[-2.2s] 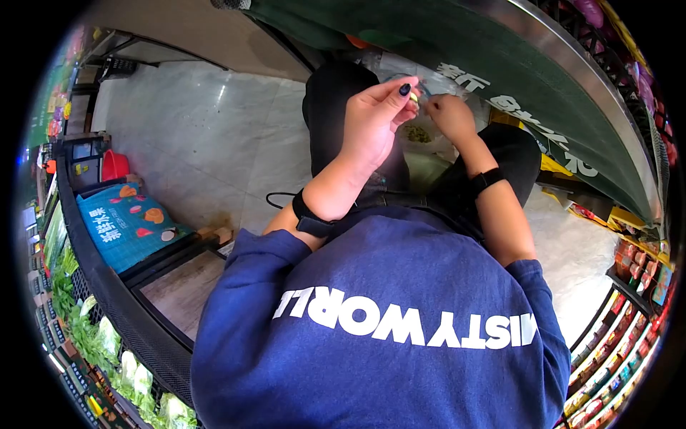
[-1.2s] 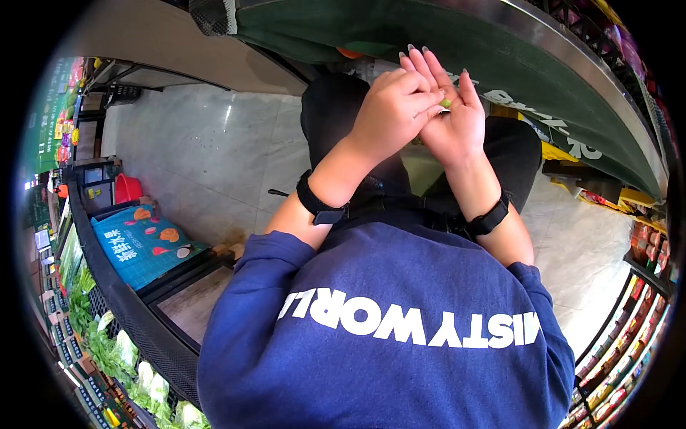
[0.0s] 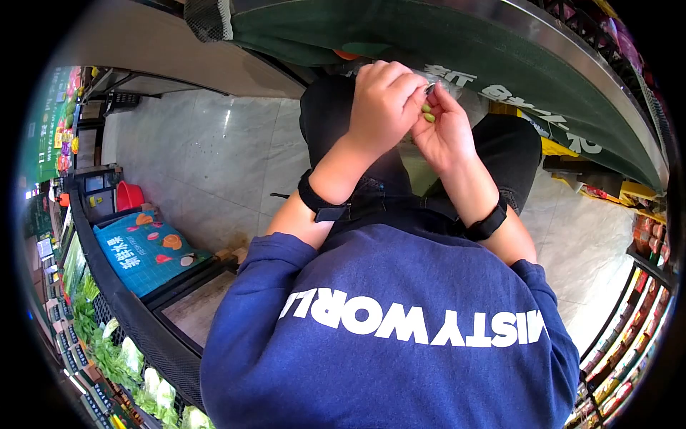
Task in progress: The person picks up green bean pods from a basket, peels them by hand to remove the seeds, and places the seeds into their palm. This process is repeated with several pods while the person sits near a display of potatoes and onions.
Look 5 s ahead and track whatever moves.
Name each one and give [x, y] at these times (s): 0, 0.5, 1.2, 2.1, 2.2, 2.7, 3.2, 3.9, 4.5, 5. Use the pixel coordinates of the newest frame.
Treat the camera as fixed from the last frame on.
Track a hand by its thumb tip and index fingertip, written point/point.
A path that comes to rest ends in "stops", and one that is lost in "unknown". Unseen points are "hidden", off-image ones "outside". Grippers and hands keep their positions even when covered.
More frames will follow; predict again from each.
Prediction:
green bean pod: hidden hidden hidden hidden hidden hidden hidden [439, 48] [412, 130] [377, 85]
handful of shelled green beans: [428, 113] [459, 113] [504, 117] [499, 127] [498, 126] [468, 126] [462, 138] hidden hidden hidden
left hand: [422, 87]/[420, 83] [387, 52]/[391, 48] unknown
right hand: [442, 84]/[425, 80] [489, 93]/[483, 84] [509, 93]/[508, 62] [499, 107]/[494, 75] [498, 105]/[493, 78] [464, 99]/[455, 80] [461, 97]/[452, 92] [459, 53]/[454, 74] [417, 131]/[440, 157] [427, 108]/[433, 106]

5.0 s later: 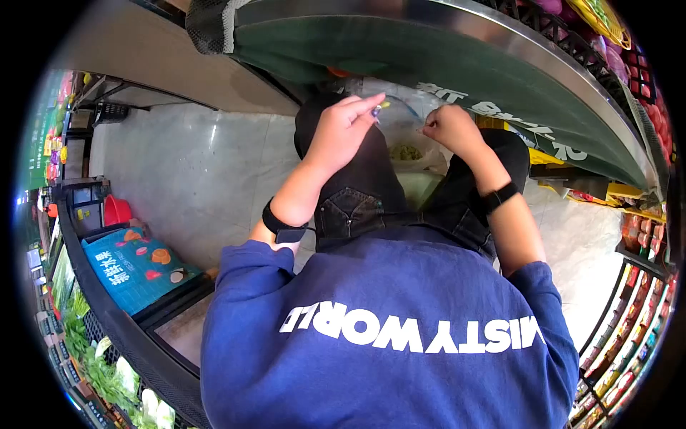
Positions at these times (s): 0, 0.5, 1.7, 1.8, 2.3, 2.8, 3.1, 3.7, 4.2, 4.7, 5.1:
green bean pod: [383, 105] [409, 126] [424, 155] [424, 156] [398, 118] [382, 118] [393, 117] [402, 124] [406, 125] [402, 122] [385, 114]
left hand: [374, 112]/[384, 94] [403, 132]/[398, 123] [418, 143]/[431, 151] [417, 140]/[430, 151] [397, 119]/[412, 121] [377, 118]/[388, 112] [392, 123]/[402, 120] [395, 123]/[408, 121] [400, 127]/[414, 123] [395, 120]/[410, 118] [375, 111]/[388, 105]
right hand: [425, 126]/[430, 125] [411, 119]/[412, 139] [436, 145]/[424, 165] [439, 144]/[426, 165] [425, 156]/[447, 165] [408, 131]/[419, 137] [400, 135]/[402, 137] [405, 143]/[412, 141] [403, 146]/[410, 151] [403, 140]/[415, 149] [410, 132]/[420, 133]

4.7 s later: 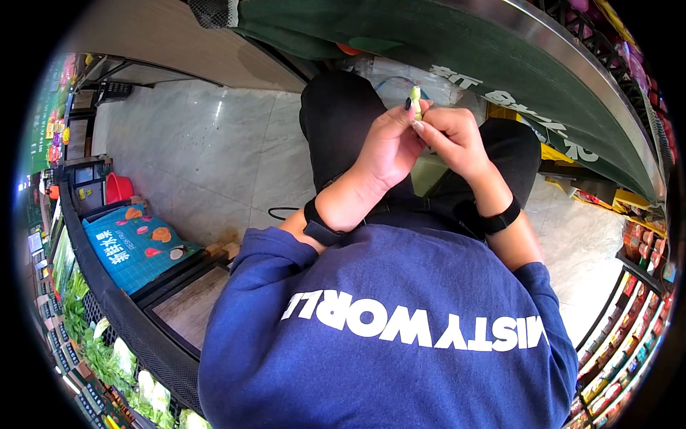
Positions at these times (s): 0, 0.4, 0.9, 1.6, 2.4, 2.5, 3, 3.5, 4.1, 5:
green bean pod: [416, 103] [398, 94] [438, 110] [449, 114] [449, 116] [449, 116] [453, 117] [458, 119] [461, 116] [464, 102]
handful of shelled green beans: hidden hidden hidden hidden [447, 126] [448, 125] hidden hidden hidden [457, 116]
left hand: [408, 101]/[424, 100] [387, 90]/[401, 85] [431, 112]/[431, 106] [436, 118]/[443, 105] [436, 115]/[443, 109] [435, 117]/[440, 109] [452, 121]/[452, 106] [450, 122]/[452, 114] [456, 118]/[457, 108] [460, 100]/[459, 94]
right hand: [415, 122]/[427, 134] [422, 115]/[432, 117] [443, 84]/[416, 86] [456, 90]/[438, 86] [456, 92]/[428, 85] [457, 92]/[429, 83] [463, 95]/[434, 80] [474, 93]/[434, 75] [479, 88]/[438, 70] [468, 88]/[447, 77]

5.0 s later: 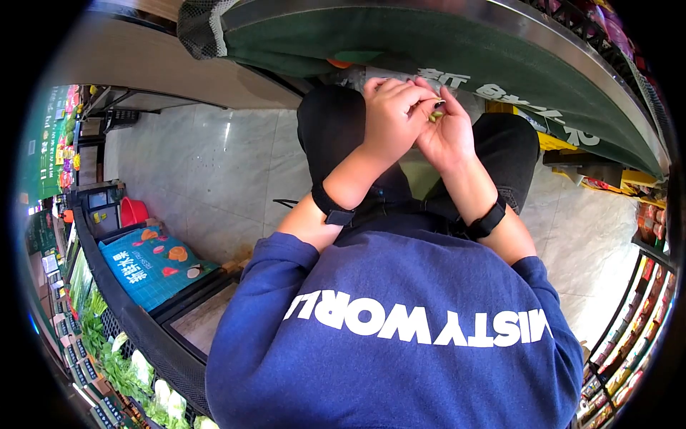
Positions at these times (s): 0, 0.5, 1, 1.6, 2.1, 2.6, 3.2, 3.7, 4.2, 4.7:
green bean pod: [437, 101] [418, 102] [405, 103] hidden hidden hidden hidden hidden hidden hidden
green bean pod: hidden hidden hidden hidden hidden hidden [441, 122] [433, 126] [370, 86] [374, 103]
handful of shelled green beans: [435, 116] [446, 114] [468, 111] [476, 119] [483, 127] [471, 132] hidden hidden hidden hidden
left hand: [433, 100]/[432, 94] [411, 83]/[413, 84] [401, 94]/[399, 90] unknown
right hand: [444, 86]/[419, 79] [457, 94]/[442, 90] [471, 89]/[458, 70] [481, 90]/[468, 59] [494, 101]/[483, 80] [473, 91]/[465, 87] [449, 112]/[452, 134] [437, 118]/[453, 129] [409, 113]/[428, 124] [402, 94]/[408, 115]

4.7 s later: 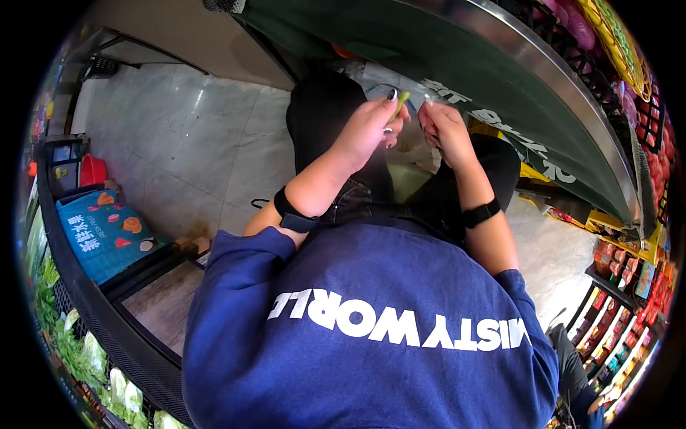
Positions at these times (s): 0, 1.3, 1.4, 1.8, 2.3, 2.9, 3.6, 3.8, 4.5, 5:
green bean pod: [399, 105] [432, 131] [429, 127] [405, 105] [391, 103] [447, 134] [452, 133] [451, 135] [446, 140] [454, 139]
left hand: [393, 94]/[406, 115] [428, 116]/[443, 142] [425, 112]/[439, 136] [394, 91]/[414, 104] [379, 83]/[402, 92] [436, 140]/[446, 128] [438, 143]/[444, 127] [438, 146]/[445, 131] [444, 144]/[447, 131] [447, 137]/[449, 130]
right hand: [423, 102]/[422, 124] [443, 133]/[447, 153] [437, 139]/[446, 156] [433, 149]/[446, 163] [411, 115]/[421, 131] [446, 109]/[436, 107] [451, 114]/[446, 114] stops

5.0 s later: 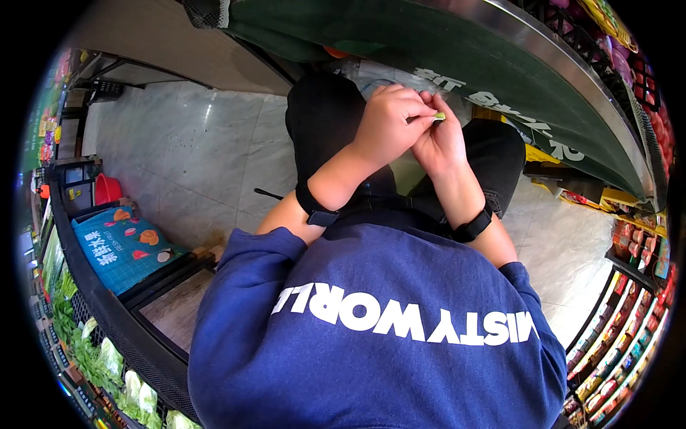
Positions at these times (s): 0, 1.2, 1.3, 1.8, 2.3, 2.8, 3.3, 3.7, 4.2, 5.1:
green bean pod: hidden hidden hidden hidden hidden hidden hidden [449, 62] [442, 124] [388, 69]
left hand: [430, 116]/[432, 109] [413, 97]/[416, 88] [413, 98]/[414, 89] [391, 117]/[395, 112] [315, 65]/[320, 59] unknown
right hand: [439, 92]/[431, 94] [474, 108]/[467, 102] [479, 107]/[472, 103] unknown

